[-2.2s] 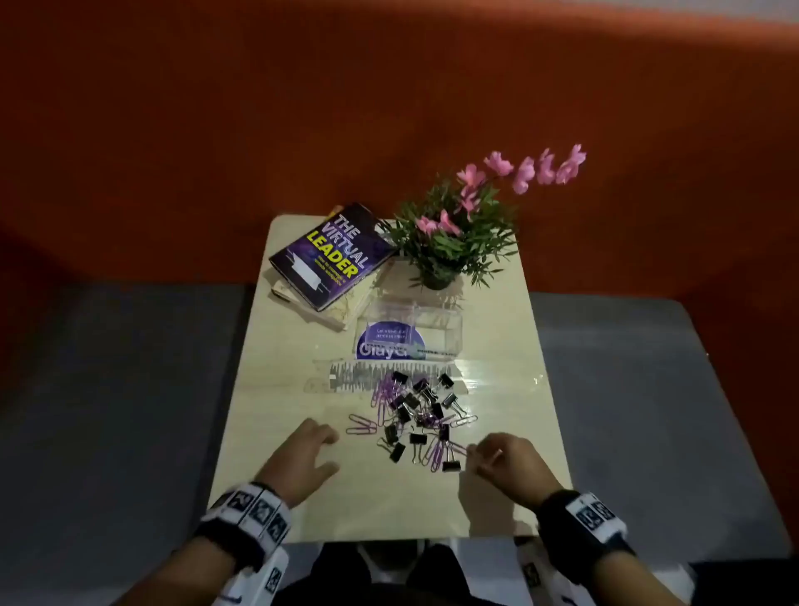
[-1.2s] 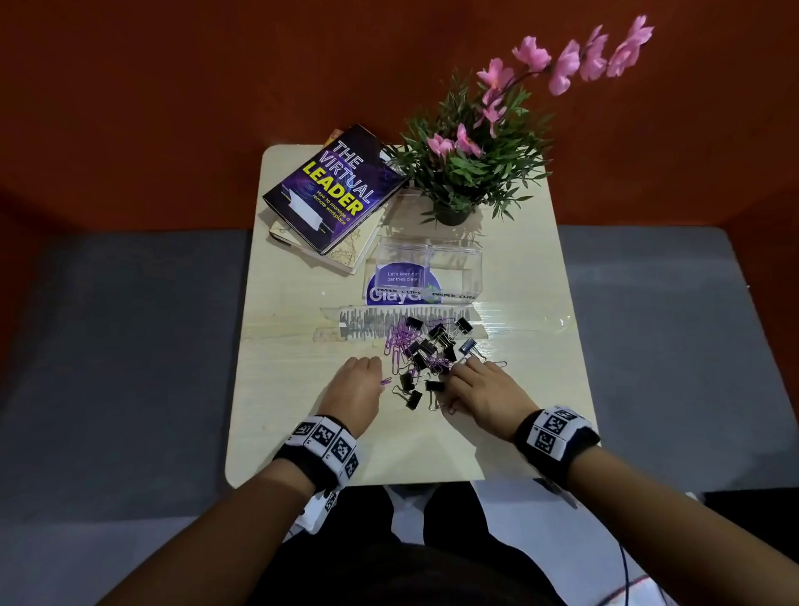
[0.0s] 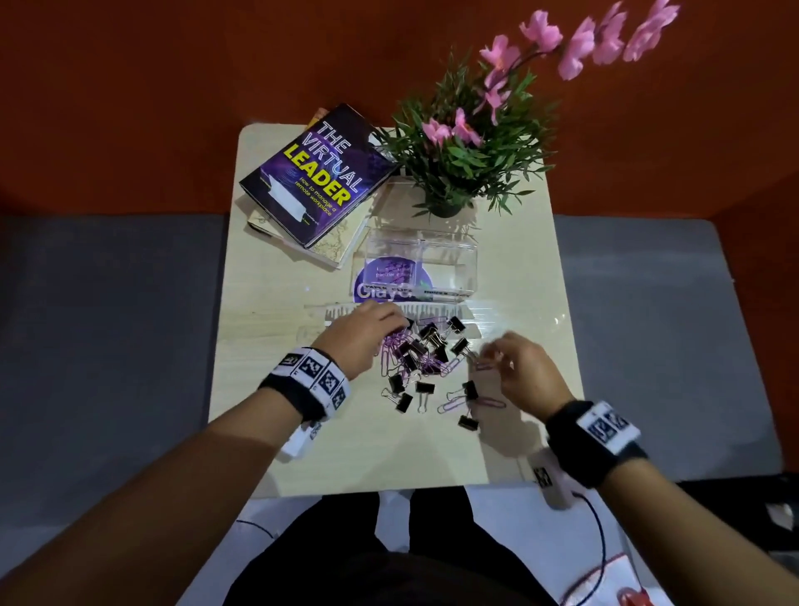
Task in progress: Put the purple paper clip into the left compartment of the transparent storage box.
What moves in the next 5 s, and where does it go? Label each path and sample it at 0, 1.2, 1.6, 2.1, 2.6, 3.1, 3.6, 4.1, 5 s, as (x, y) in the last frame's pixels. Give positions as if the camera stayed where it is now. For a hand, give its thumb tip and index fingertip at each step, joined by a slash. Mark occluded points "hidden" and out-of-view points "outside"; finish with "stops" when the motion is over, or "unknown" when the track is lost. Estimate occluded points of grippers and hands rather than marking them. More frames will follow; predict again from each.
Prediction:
purple paper clip: (489, 402) (483, 365) hidden hidden hidden hidden hidden hidden hidden
purple paper clip: hidden hidden hidden hidden hidden (395, 343) (377, 349) (358, 355) (398, 349)
bunch of purple paper clips: (393, 341) (394, 334) (397, 302) (401, 259) (392, 271) stops
left hand: (370, 343)/(406, 324) (400, 344)/(375, 331) (390, 342)/(380, 347) (405, 255)/(391, 258) (390, 349)/(387, 337) (380, 333)/(381, 329) (370, 335)/(376, 333) (350, 355)/(348, 351) (389, 339)/(403, 343)
right hand: (503, 369)/(484, 363) (503, 369)/(503, 370) (431, 259)/(417, 258) (465, 351)/(456, 353) (477, 370)/(472, 361) (446, 369)/(436, 366) (440, 370)/(444, 367) (464, 371)/(454, 358) (456, 409)/(455, 415)

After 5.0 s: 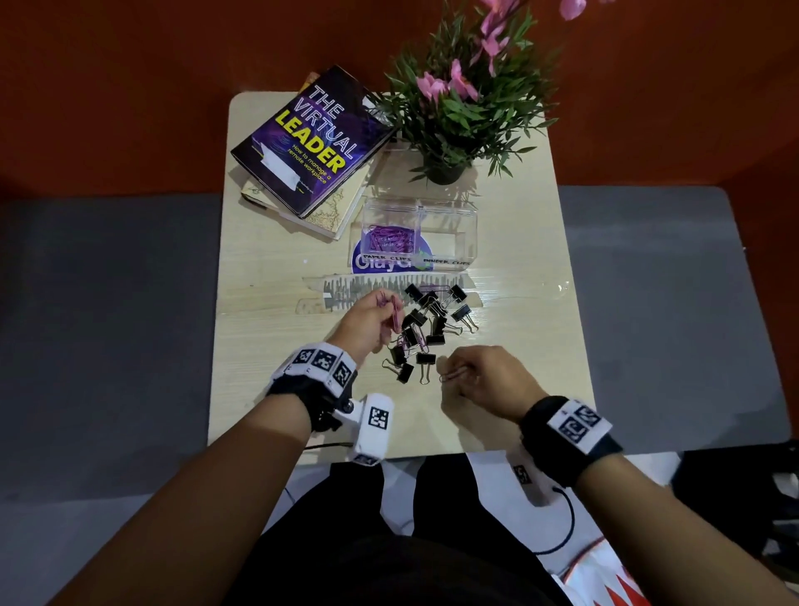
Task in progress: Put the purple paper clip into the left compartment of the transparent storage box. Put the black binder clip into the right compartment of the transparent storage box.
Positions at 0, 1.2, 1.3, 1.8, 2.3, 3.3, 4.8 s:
bunch of black binder clips: (427, 320) (427, 320) (427, 320) (427, 320) (427, 320) (427, 320) (444, 333)
left hand: (388, 308)/(402, 311) (383, 349)/(386, 331) (376, 349)/(380, 332) (384, 346)/(369, 343) (385, 341)/(382, 342) (416, 345)/(417, 335) (385, 399)/(374, 323)
right hand: (457, 375)/(456, 382) (425, 335)/(426, 340) (420, 332)/(422, 337) (437, 334)/(438, 335) (413, 347)/(420, 338) (441, 294)/(435, 291) (436, 382)/(442, 294)

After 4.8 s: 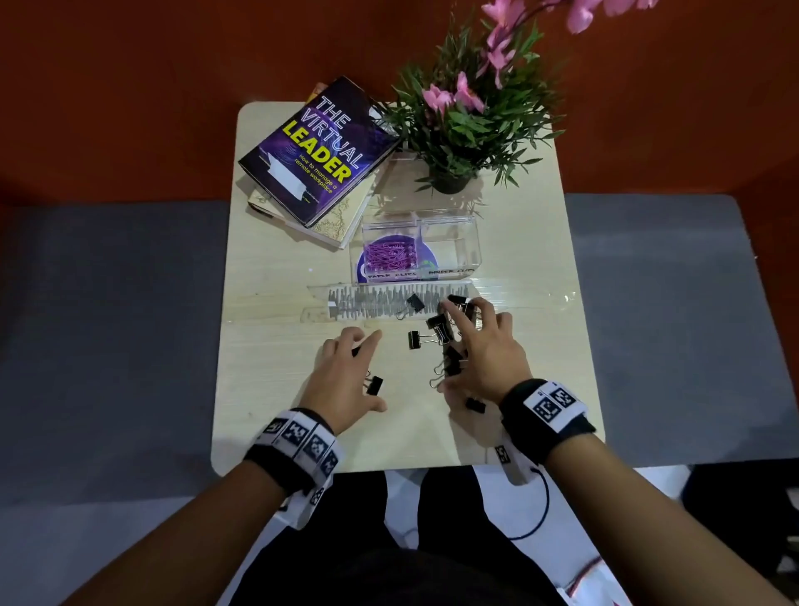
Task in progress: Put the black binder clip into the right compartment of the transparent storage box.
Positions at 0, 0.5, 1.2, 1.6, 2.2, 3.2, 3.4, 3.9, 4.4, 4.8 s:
black binder clip: (474, 405) (474, 405) (474, 405) (474, 405) (477, 387) (468, 364) (471, 364) hidden hidden hidden
black binder clip: (373, 385) (418, 339) (400, 311) (455, 230) hidden hidden hidden hidden hidden hidden
black binder clip: (457, 300) (457, 300) (457, 300) (457, 300) (457, 300) (457, 300) (457, 300) (443, 298) (437, 303) (446, 303)
black binder clip: hidden hidden (443, 348) (443, 348) (443, 348) (443, 348) (444, 351) (416, 347) hidden hidden
bunch of black binder clips: (448, 344) (447, 345) (465, 236) (460, 242) (453, 252) stops
left hand: (388, 410)/(378, 333) (421, 353)/(419, 329) (414, 316)/(415, 301) (451, 235)/(455, 225) (430, 387)/(422, 332) (402, 330)/(418, 328) (452, 362)/(446, 340) (438, 363)/(404, 340) (399, 328)/(395, 325) (426, 306)/(406, 294)
right hand: (440, 393)/(447, 305) (439, 370)/(436, 342) (444, 242)/(445, 236) (500, 299)/(484, 290) (472, 397)/(462, 381) (479, 377)/(468, 356) (463, 365)/(467, 360) (435, 307)/(443, 293) (453, 314)/(443, 320) (463, 336)/(456, 318)

